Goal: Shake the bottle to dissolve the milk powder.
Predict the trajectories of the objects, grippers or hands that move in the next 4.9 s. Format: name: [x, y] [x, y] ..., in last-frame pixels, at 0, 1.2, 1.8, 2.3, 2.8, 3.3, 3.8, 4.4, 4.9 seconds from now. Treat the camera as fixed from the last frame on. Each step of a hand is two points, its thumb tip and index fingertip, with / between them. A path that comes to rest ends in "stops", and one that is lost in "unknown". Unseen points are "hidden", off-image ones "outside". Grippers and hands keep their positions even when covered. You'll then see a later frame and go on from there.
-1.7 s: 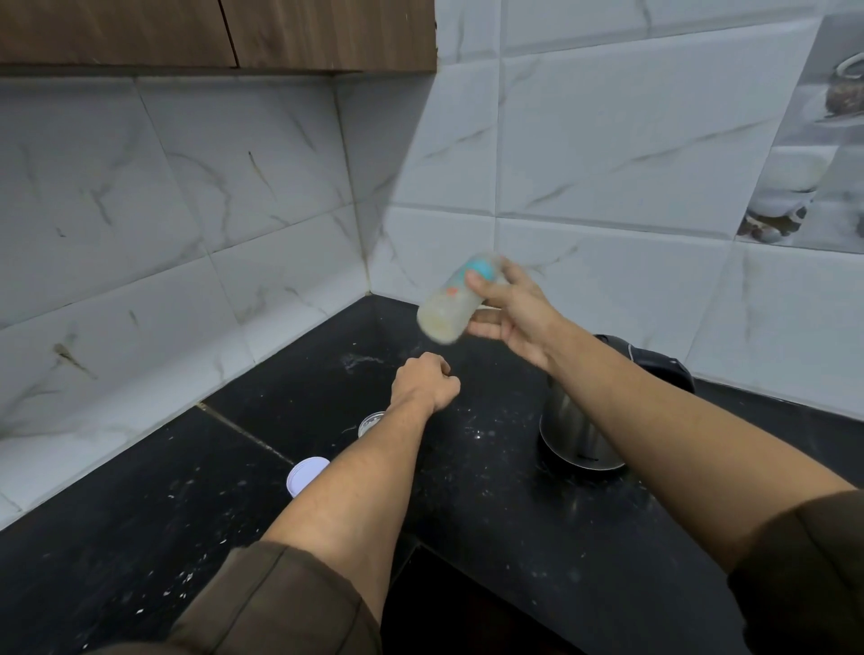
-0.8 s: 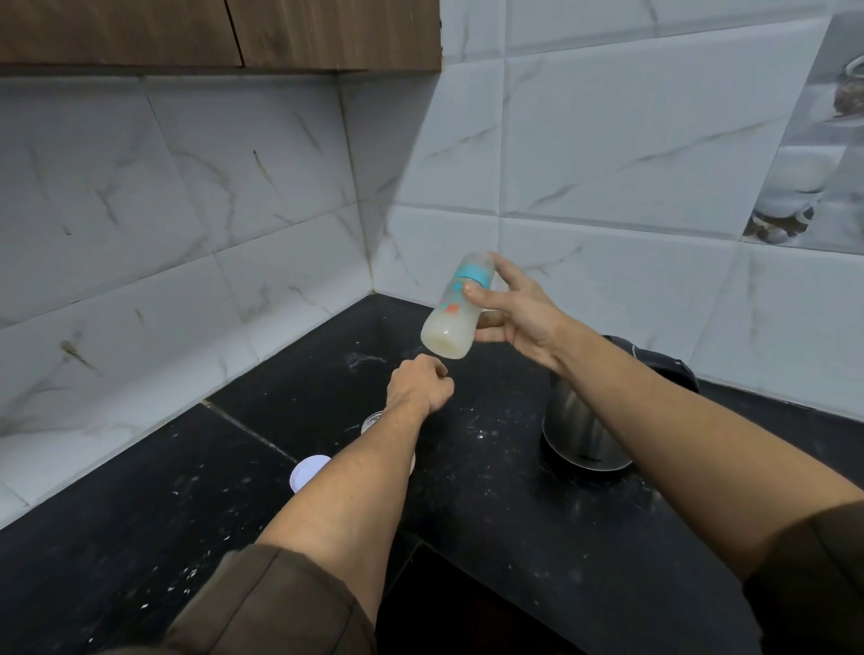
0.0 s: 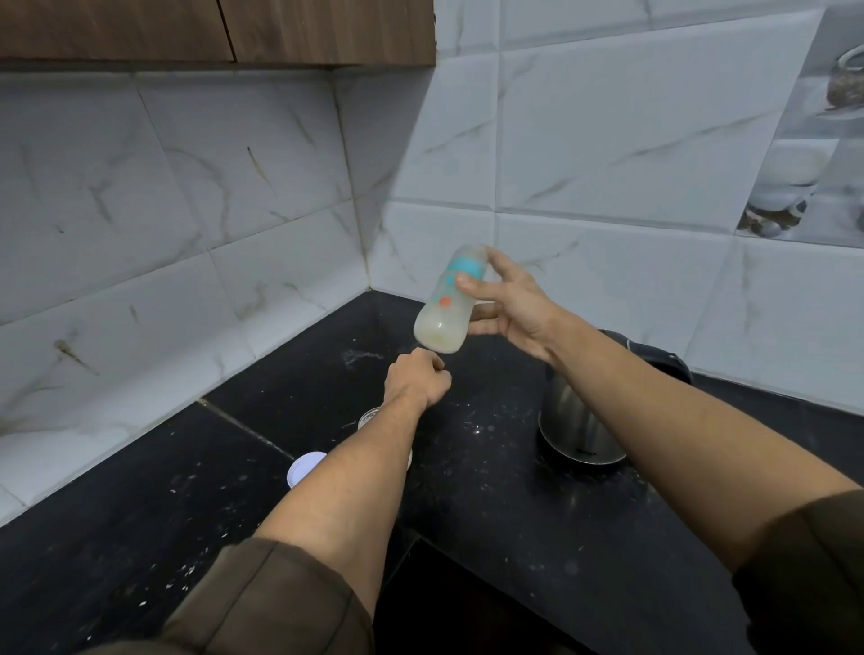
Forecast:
baby bottle with teal collar: [452, 300] [462, 297] [462, 292] [473, 288] [495, 269] [479, 281] [461, 306] [479, 285] [473, 287]
right hand: [455, 281]/[464, 259] [470, 275]/[477, 264] [469, 273]/[482, 255] [488, 264]/[506, 260] [503, 253]/[514, 256] [482, 271]/[486, 265] [466, 286]/[473, 268] [487, 266]/[497, 262] [477, 270]/[483, 269]

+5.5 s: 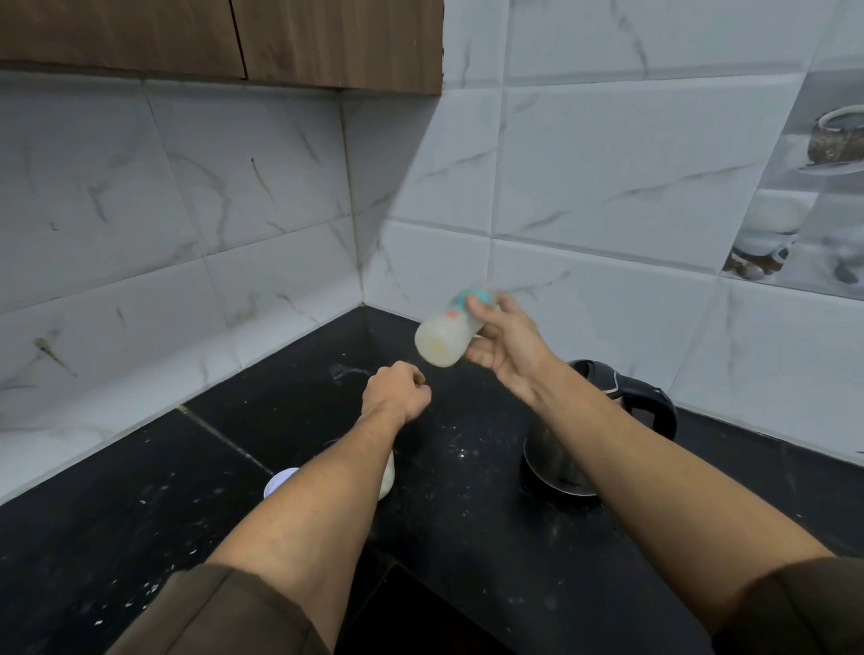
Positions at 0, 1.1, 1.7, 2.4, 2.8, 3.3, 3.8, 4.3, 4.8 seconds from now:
baby bottle with teal collar: [452, 327] [457, 324] [447, 327] [481, 302] [482, 302] [460, 322] [451, 327] [456, 327] [475, 304]
right hand: [473, 296]/[477, 293] [469, 295]/[476, 294] [462, 300]/[464, 299] [486, 290]/[485, 298] [491, 287]/[491, 297] [476, 297]/[472, 303] [464, 302]/[465, 299] [464, 301]/[468, 293] [492, 285]/[496, 285]

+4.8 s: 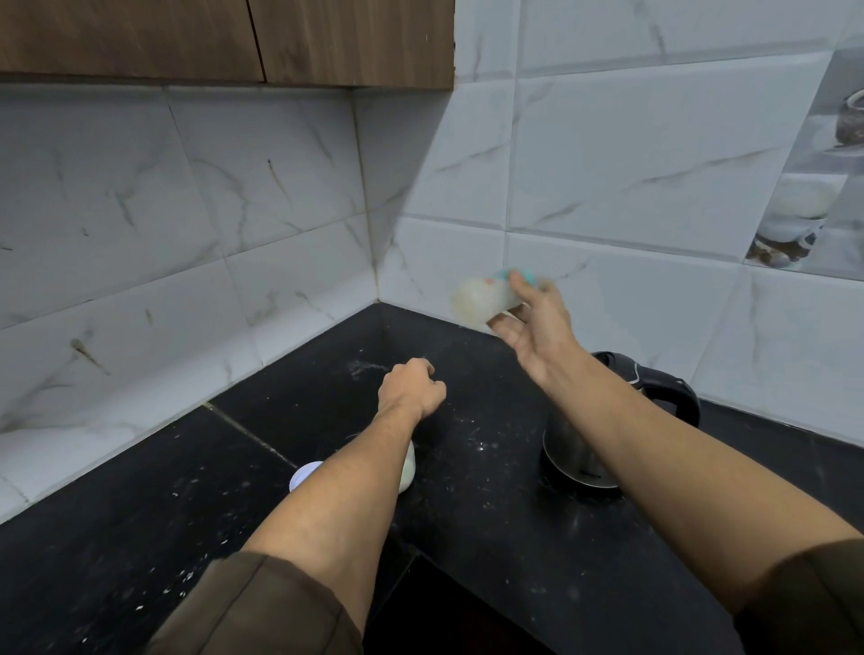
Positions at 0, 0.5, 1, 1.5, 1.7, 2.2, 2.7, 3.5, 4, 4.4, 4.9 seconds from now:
baby bottle with teal collar: [493, 297] [500, 291] [475, 311] [465, 319] [505, 293] [487, 299] [468, 321] [475, 312] [463, 321] stops
right hand: [510, 277]/[513, 278] [515, 272]/[515, 276] [488, 289]/[487, 287] [472, 294]/[475, 285] [518, 275]/[516, 281] [493, 280]/[496, 278] [475, 295]/[477, 286] [493, 286]/[492, 287] [475, 294]/[478, 281] [474, 296]/[474, 288] [467, 296]/[468, 284]

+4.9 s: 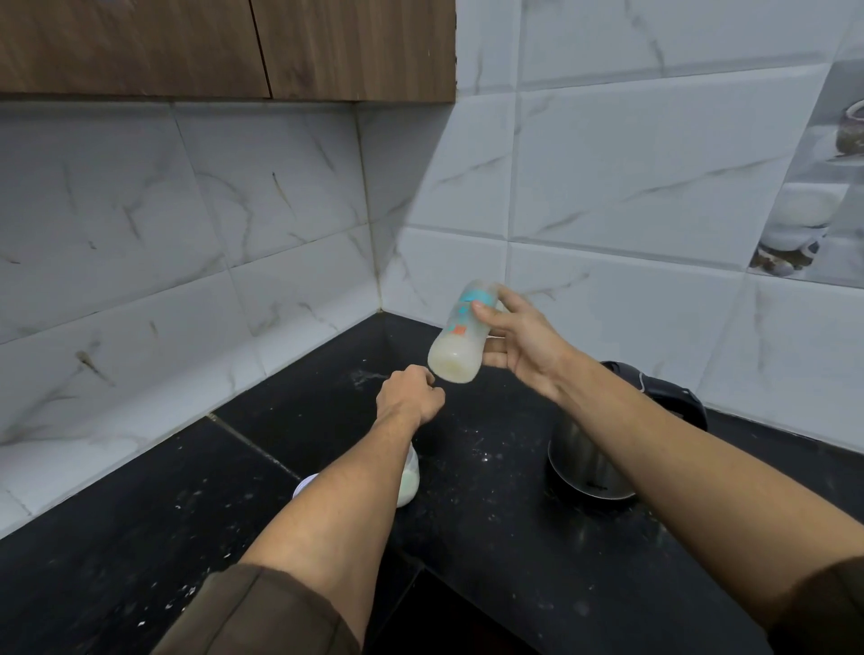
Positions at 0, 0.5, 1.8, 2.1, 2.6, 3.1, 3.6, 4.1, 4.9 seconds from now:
baby bottle with teal collar: [464, 332] [474, 319] [495, 301] [492, 302] [506, 296] [509, 298] [478, 316] [477, 318] [460, 330]
right hand: [470, 308]/[471, 295] [490, 290]/[495, 285] [509, 281]/[509, 287] [514, 280]/[515, 284] [524, 279]/[525, 285] [517, 283]/[516, 287] [489, 292]/[490, 287] [493, 287]/[494, 283] [474, 299]/[474, 289]

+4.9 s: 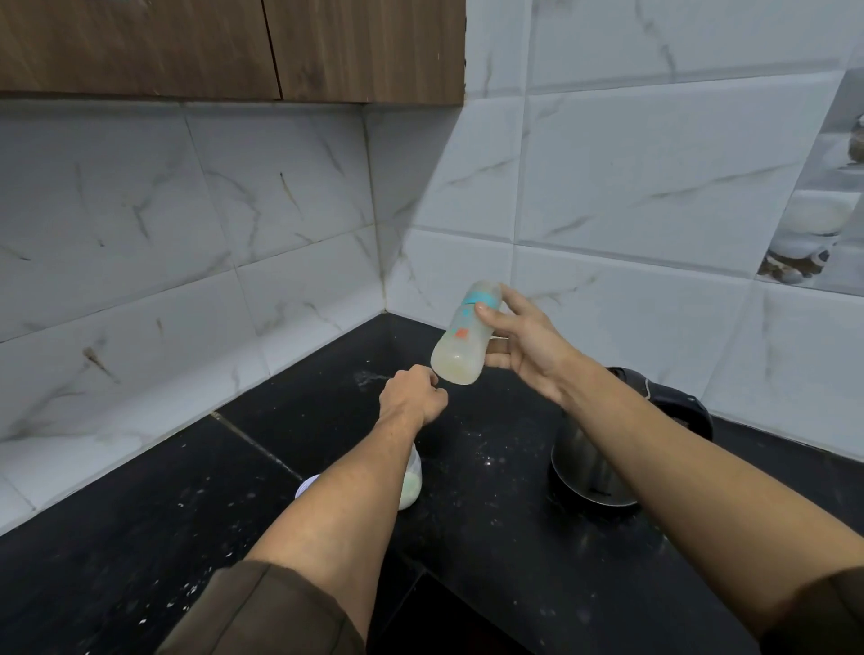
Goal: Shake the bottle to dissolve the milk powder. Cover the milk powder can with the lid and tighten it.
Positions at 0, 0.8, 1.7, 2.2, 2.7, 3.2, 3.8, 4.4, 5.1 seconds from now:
baby bottle with teal collar: [467, 334] [467, 333] [465, 334] [478, 332] [491, 349] [495, 432] [502, 477] stops
round lavender lid: [308, 489] [308, 489] [308, 489] [308, 489] [308, 489] [308, 489] [308, 489] [308, 489] [289, 490]
left hand: [437, 391]/[433, 382] [438, 392]/[435, 388] [440, 391]/[436, 386] [435, 391]/[432, 383] [433, 392]/[430, 380] [432, 415]/[431, 402] [412, 419]/[415, 408] [349, 408]/[350, 393] [295, 443]/[300, 432]
right hand: [481, 303]/[481, 293] [480, 307]/[480, 303] [475, 309]/[477, 301] [499, 302]/[501, 301] [488, 336]/[521, 300] [480, 443]/[501, 407] [489, 491]/[512, 452] [388, 411]/[392, 388] [308, 523]/[311, 476]

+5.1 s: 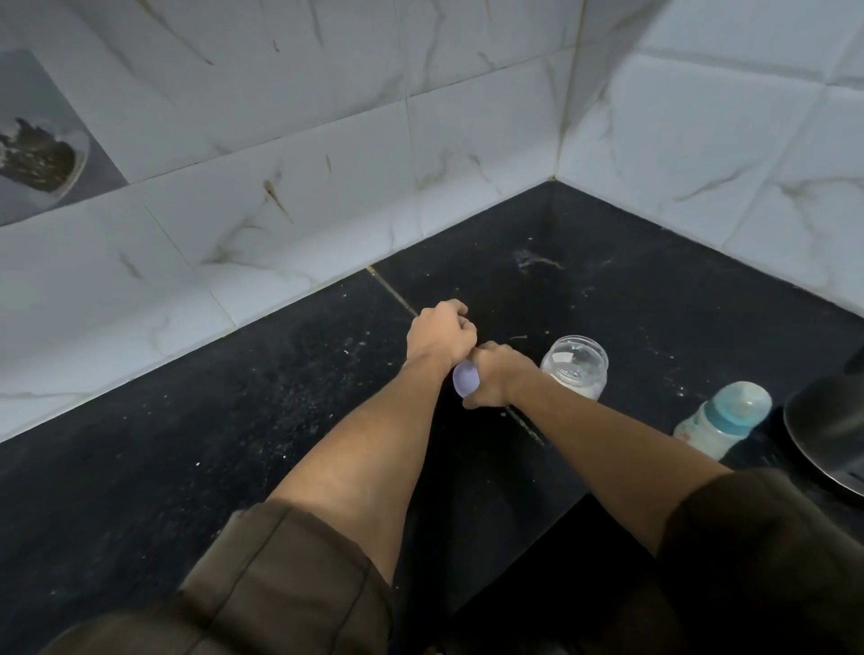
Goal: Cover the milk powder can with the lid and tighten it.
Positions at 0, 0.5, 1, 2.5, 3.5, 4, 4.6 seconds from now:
round lavender lid: [467, 378] [479, 319] [604, 334] [586, 356] stops
left hand: [462, 323]/[465, 311] [451, 312]/[456, 288] [559, 371]/[531, 314] [587, 405]/[550, 359] stops
right hand: [465, 405]/[468, 358] [472, 338]/[484, 294] [561, 341]/[603, 337] [563, 374]/[581, 326] [556, 371]/[590, 327] [560, 377]/[595, 344] [577, 384]/[574, 331]

